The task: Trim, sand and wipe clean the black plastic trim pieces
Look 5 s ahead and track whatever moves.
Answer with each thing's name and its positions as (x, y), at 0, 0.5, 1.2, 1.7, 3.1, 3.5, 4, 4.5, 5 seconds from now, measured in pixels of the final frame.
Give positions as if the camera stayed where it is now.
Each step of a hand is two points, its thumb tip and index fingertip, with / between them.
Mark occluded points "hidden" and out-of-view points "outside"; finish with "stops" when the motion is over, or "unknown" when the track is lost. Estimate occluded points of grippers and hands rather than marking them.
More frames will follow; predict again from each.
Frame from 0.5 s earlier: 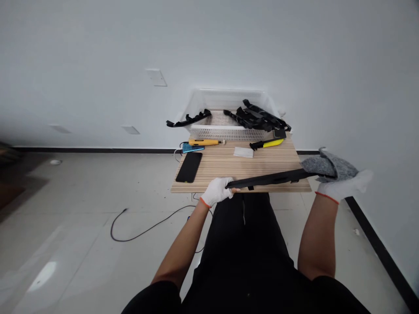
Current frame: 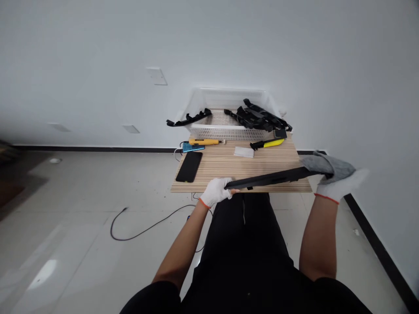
long black plastic trim strip: (275, 178) (268, 173) (262, 178) (261, 178) (254, 176) stops
gray cleaning cloth: hidden (307, 161) (262, 174) (234, 181) (266, 167) (232, 174) (262, 169) (259, 175) (274, 168)
left hand: (237, 190)/(228, 193) (234, 189)/(226, 190) (236, 192)/(225, 190) (228, 190)/(225, 186) (226, 183)/(219, 180) (226, 184)/(218, 179) (228, 183)/(222, 176) (231, 182)/(227, 175) (228, 180)/(225, 175)

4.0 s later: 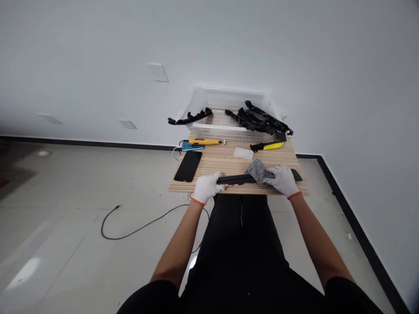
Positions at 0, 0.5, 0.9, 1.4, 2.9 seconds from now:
gray cleaning cloth: (261, 172) (258, 177) (273, 171) (278, 171) (331, 167)
left hand: (226, 184)/(221, 177) (231, 183)/(226, 176) (227, 181)/(225, 176) (230, 180)/(227, 176) (229, 176)/(225, 177)
right hand: (262, 179)/(266, 171) (263, 181)/(262, 173) (276, 177)/(279, 175) (283, 177)/(281, 172) (351, 175)/(342, 163)

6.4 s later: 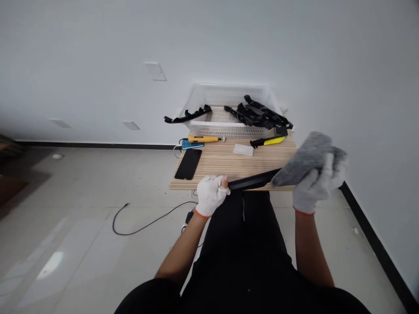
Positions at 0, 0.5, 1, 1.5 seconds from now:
long black plastic trim strip: (272, 175) (260, 176) stops
gray cleaning cloth: (308, 160) (271, 170) (269, 181) (263, 180)
right hand: (312, 172)/(324, 157) (271, 172)/(276, 156) (269, 178)/(272, 162) (268, 176)/(269, 163)

